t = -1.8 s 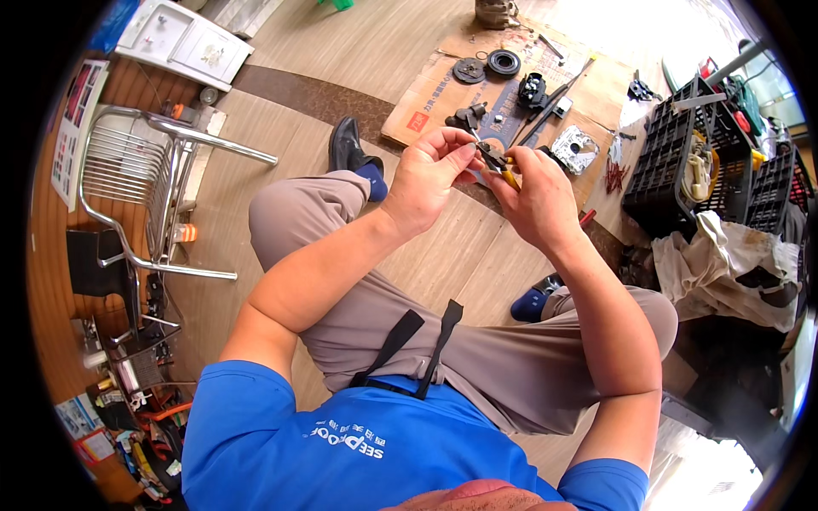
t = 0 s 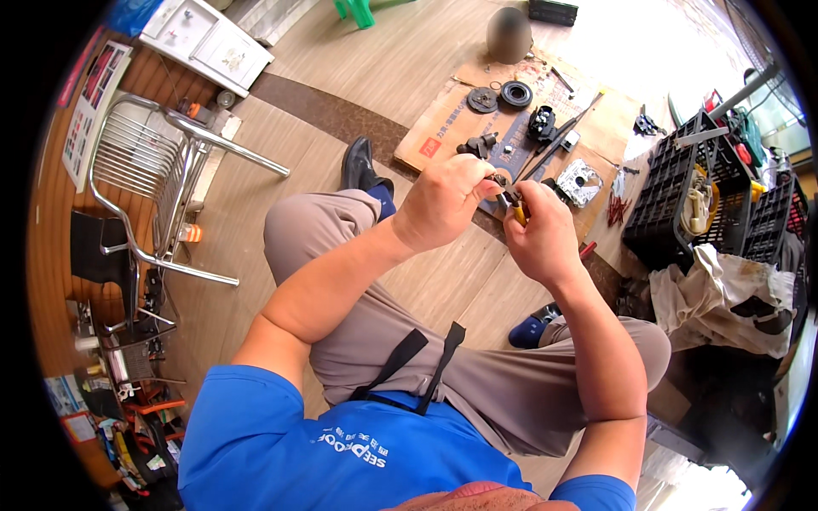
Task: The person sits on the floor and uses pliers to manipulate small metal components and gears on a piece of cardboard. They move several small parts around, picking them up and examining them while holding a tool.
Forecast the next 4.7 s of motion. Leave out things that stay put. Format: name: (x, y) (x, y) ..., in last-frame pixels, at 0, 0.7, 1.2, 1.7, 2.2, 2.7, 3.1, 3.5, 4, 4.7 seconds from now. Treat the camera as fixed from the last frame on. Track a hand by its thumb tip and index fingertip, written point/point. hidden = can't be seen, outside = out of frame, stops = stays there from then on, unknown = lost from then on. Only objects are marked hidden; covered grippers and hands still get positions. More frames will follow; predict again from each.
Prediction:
yellow-handled pliers: (513, 204) (510, 203) (511, 201) (515, 200) (511, 202) (541, 193) (536, 193) (532, 195) (529, 197) (524, 196)
small metal part: (496, 179) (491, 177) (490, 174) (493, 172) (490, 172) (482, 163) (489, 172) (497, 182) (501, 190) (500, 190)
left hand: (496, 185)/(493, 175) (487, 181)/(486, 176) (490, 179)/(489, 172) (486, 180)/(493, 176) (480, 173)/(490, 172) (466, 159)/(478, 164) (475, 169)/(484, 178) (485, 180)/(493, 187) (491, 188)/(497, 191) (492, 191)/(495, 194)
right hand: (512, 217)/(517, 195) (506, 222)/(501, 212) (509, 216)/(509, 203) (509, 212)/(512, 201) (508, 211)/(512, 196) (514, 186)/(523, 194) (511, 188)/(507, 178) (505, 192)/(505, 181) (511, 196)/(519, 189) (508, 199)/(518, 194)

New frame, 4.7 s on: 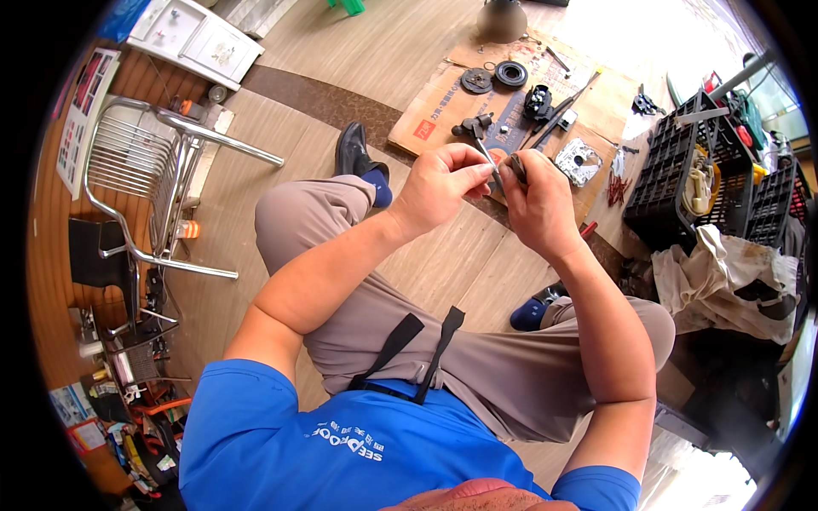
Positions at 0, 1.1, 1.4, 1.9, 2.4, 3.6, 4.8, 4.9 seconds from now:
left hand: (486, 168)/(490, 171) (473, 147)/(485, 167) (472, 147)/(486, 167) (477, 149)/(489, 170) (481, 154)/(490, 174) (481, 152)/(488, 180) (483, 155)/(494, 165) (487, 160)/(497, 163)

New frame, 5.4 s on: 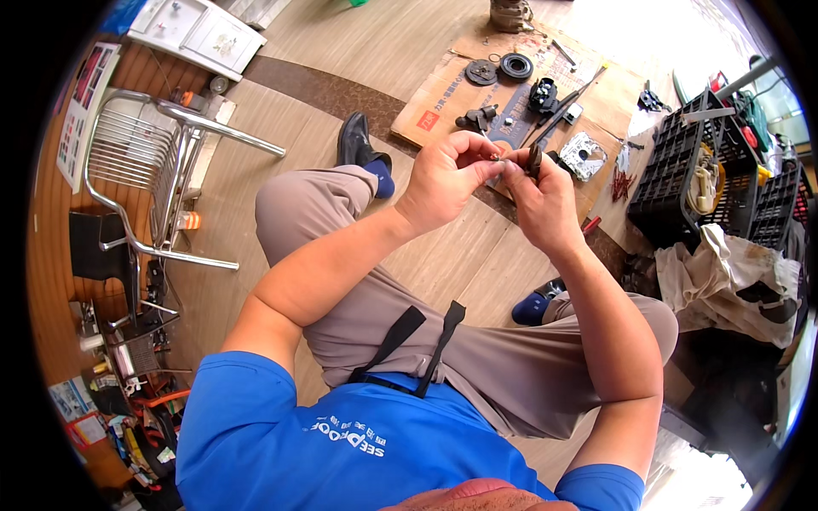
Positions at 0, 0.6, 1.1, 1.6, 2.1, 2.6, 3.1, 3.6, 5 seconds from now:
yellow-handled pliers: (534, 165) (531, 164) (531, 166) (528, 174) (536, 168) (542, 165) (539, 166) (534, 168) (553, 169)
small metal part: (498, 160) (493, 155) (495, 158) (498, 166) (500, 167) (503, 162) (502, 160) (500, 162) (471, 138)
left hand: (498, 166)/(500, 156) (493, 161)/(492, 152) (494, 165)/(492, 154) (491, 169)/(494, 157) (492, 172)/(495, 161) (498, 166)/(505, 156) (491, 156)/(500, 161) (487, 154)/(499, 164) (463, 134)/(474, 148)
right hand: (507, 164)/(504, 167) (511, 164)/(514, 164) (510, 169)/(516, 168) (509, 173)/(514, 169) (509, 171)/(512, 174) (517, 158)/(510, 171) (516, 159)/(508, 172) (509, 164)/(504, 177) (555, 145)/(538, 147)

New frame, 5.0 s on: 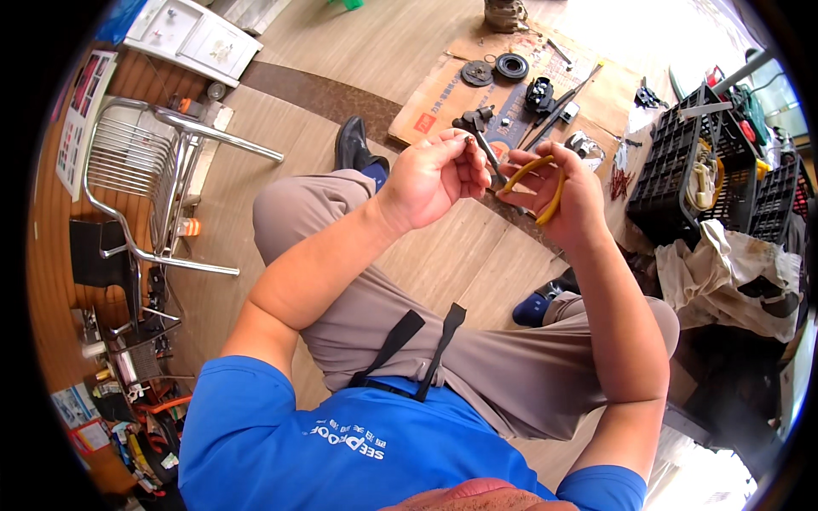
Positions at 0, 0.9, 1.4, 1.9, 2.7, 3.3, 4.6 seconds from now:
yellow-handled pliers: (550, 169) (537, 163) (523, 175) (522, 175) (516, 181) (511, 185) (504, 189)
small metal part: (467, 139) (461, 135) (466, 141) (472, 143) (478, 152) (480, 153) (483, 162)
left hand: (458, 135)/(469, 149) (450, 135)/(461, 146) (455, 137)/(466, 150) (462, 141)/(471, 154) (474, 149)/(467, 154) (472, 152)/(466, 154) (478, 163)/(473, 164)
right hand: (552, 144)/(534, 147) (518, 171)/(531, 144) (521, 185)/(530, 144) (525, 183)/(530, 150) (523, 194)/(526, 164) (515, 197)/(521, 175) (513, 206)/(521, 199)

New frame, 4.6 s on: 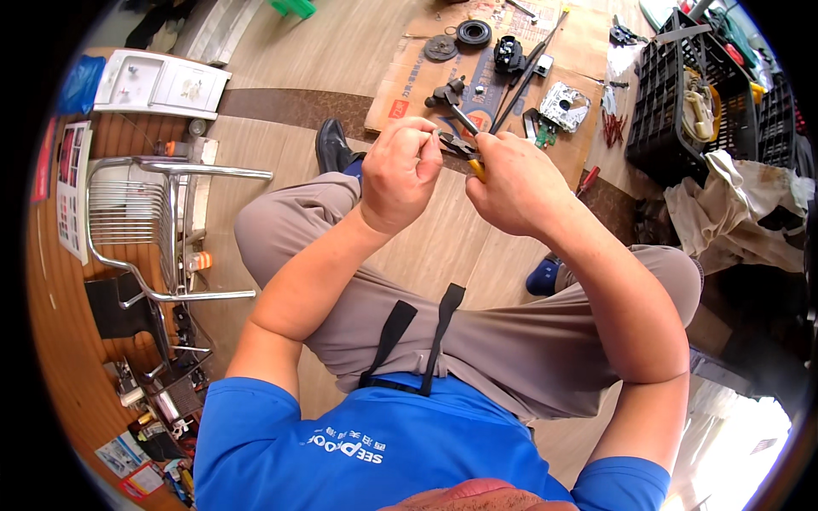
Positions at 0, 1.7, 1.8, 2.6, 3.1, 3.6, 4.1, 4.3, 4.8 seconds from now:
yellow-handled pliers: (472, 158) (479, 144) (478, 145) (478, 150) (479, 151) (485, 142) (462, 149) (464, 146) (465, 153)
small metal part: (438, 135) (423, 125) (424, 126) (439, 139) (440, 142) (438, 131) (417, 115) (417, 115) (425, 122)
left hand: (433, 137)/(427, 140) (408, 118)/(419, 125) (410, 119)/(421, 127) (430, 133)/(439, 139) (433, 139)/(442, 143) (426, 127)/(441, 138) (405, 118)/(422, 129) (405, 120)/(425, 131) (413, 123)/(436, 134)
right hand: (485, 174)/(494, 165) (491, 159)/(495, 138) (492, 159)/(495, 136) (495, 165)/(491, 140) (503, 160)/(493, 139) (493, 155)/(504, 138) (451, 175)/(459, 161) (470, 177)/(471, 130) (472, 181)/(459, 151)

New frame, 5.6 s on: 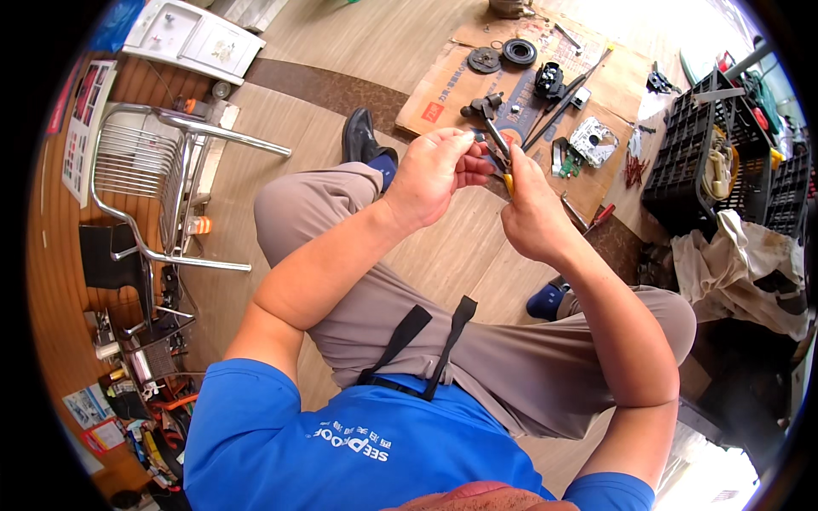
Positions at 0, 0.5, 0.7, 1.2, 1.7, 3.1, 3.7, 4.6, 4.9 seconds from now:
yellow-handled pliers: (505, 174) (505, 170) (505, 169) (504, 168) (519, 149) (562, 157) (561, 154) (647, 154) (683, 181)
left hand: (464, 134)/(476, 148) (471, 137)/(485, 152) (472, 137)/(485, 154) (471, 137)/(483, 154) (475, 139)/(495, 155) (521, 212)/(511, 224) (521, 218)/(517, 216) (509, 142)/(508, 150) (472, 93)/(479, 108)
right hand: (519, 198)/(513, 150) (516, 196)/(515, 142) (516, 196)/(516, 144) (513, 194)/(511, 160) (517, 172)/(523, 150) (556, 173)/(557, 150) (556, 172)/(558, 150) (625, 170)/(631, 154) (656, 189)/(661, 173)

